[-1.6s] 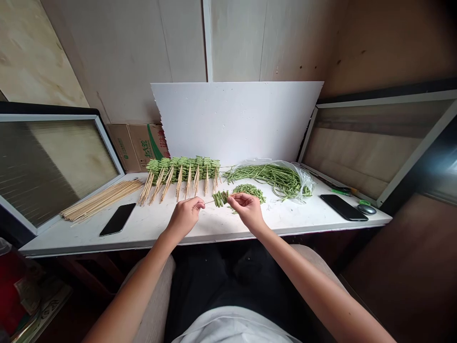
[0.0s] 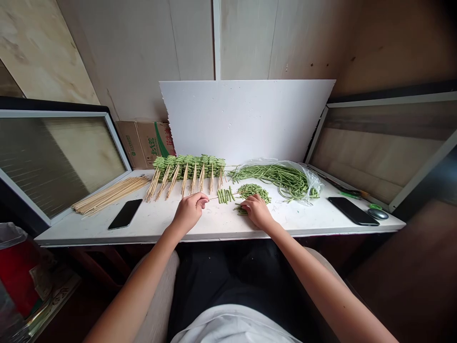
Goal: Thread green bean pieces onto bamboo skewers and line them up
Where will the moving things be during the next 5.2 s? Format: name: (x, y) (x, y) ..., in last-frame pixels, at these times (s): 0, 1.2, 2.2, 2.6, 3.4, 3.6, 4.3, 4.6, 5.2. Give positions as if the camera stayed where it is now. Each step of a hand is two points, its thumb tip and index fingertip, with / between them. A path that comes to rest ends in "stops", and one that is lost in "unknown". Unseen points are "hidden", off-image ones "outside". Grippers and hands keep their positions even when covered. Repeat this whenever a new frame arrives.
cut green bean piece: (241, 207) (249, 186) (248, 186) (248, 186) (244, 190) stops
left hand: (203, 199)/(208, 203) (204, 197)/(206, 199) (202, 198)/(205, 199) (201, 198)/(205, 200) (194, 198)/(201, 200) (196, 199)/(204, 200) (195, 196)/(202, 198) (200, 196)/(206, 199) (197, 203)/(205, 205)
right hand: (245, 205)/(240, 206) (251, 187)/(250, 185) (250, 186)/(246, 187) (249, 188)/(248, 187) (245, 191)/(244, 191) (245, 191)/(244, 189) (246, 188)/(243, 187) (248, 186)/(246, 187) (243, 191)/(243, 191)

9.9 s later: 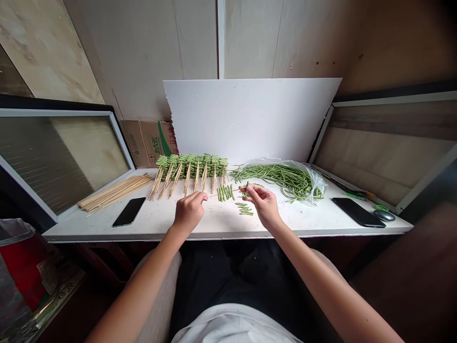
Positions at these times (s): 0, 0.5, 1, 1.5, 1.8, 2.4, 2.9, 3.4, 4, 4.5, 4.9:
cut green bean piece: (247, 186) (245, 188) (236, 195) (238, 195) (237, 197) (237, 199) (227, 186) (230, 190) (229, 189) (231, 189) (233, 189)
cut green bean piece: hidden hidden hidden hidden hidden hidden hidden hidden (246, 200) (251, 185) (251, 184)
right hand: (248, 188)/(245, 189) (247, 189)/(242, 190) (238, 196)/(236, 200) (240, 194)/(237, 193) (239, 195)/(238, 195) (240, 194)/(238, 196) (246, 208)/(247, 208) unknown

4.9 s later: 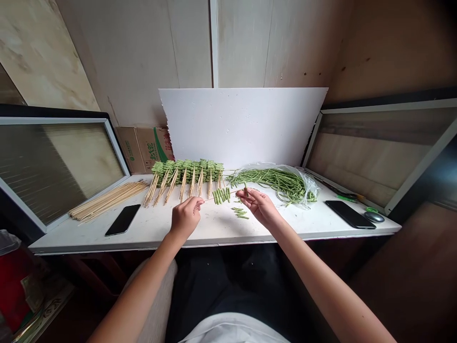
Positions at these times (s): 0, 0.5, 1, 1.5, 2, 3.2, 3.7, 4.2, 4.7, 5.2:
cut green bean piece: (246, 189) (245, 189) (244, 190) (244, 190) (243, 192) (231, 195) stops
cut green bean piece: hidden hidden hidden hidden hidden hidden (243, 214) (245, 201) (249, 188) (246, 190)
right hand: (248, 188)/(244, 190) (248, 188)/(243, 191) (247, 190)/(243, 192) (247, 191)/(244, 192) (244, 193)/(242, 194) (243, 196)/(238, 190) (242, 218)/(241, 217) (242, 203)/(243, 204) (249, 193)/(247, 193) (248, 191)/(242, 192)

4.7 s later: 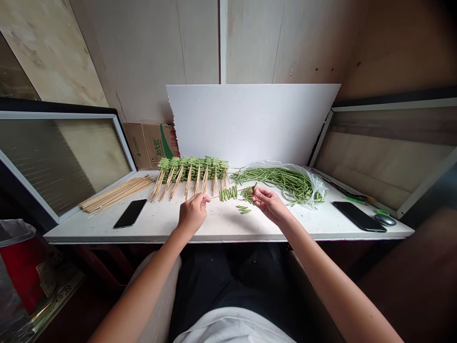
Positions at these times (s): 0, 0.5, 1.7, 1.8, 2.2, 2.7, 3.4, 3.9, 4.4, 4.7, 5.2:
cut green bean piece: (255, 187) (252, 188) (248, 193) (247, 192) (250, 191) (241, 195) (240, 199) (240, 199) (236, 192) stops
cut green bean piece: hidden hidden hidden hidden hidden hidden hidden hidden hidden (245, 208) (252, 190)
right hand: (255, 192)/(253, 192) (254, 189)/(248, 191) (250, 193)/(246, 195) (250, 192)/(247, 194) (250, 191)/(250, 193) (242, 197)/(241, 200) (241, 199)/(242, 200) (242, 199)/(241, 200) (249, 212)/(245, 208) (248, 209)/(243, 210) (254, 193)/(251, 191)

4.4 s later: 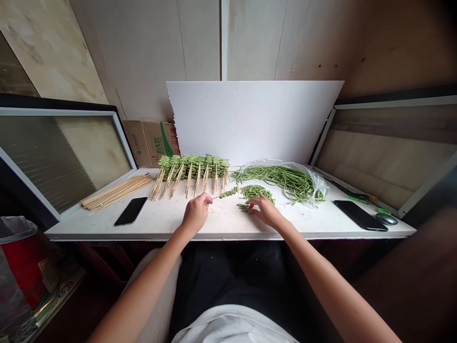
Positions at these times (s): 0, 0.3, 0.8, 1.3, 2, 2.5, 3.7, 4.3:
cut green bean piece: hidden (245, 206) (253, 188) (254, 186) (252, 186) (250, 187) (238, 189) (238, 190)
right hand: (250, 210)/(246, 206) (249, 207)/(244, 209) (255, 191)/(252, 189) (255, 188)/(252, 188) (255, 186)/(250, 188) (252, 189)/(247, 190) (247, 195)/(244, 193) (246, 203)/(243, 203)

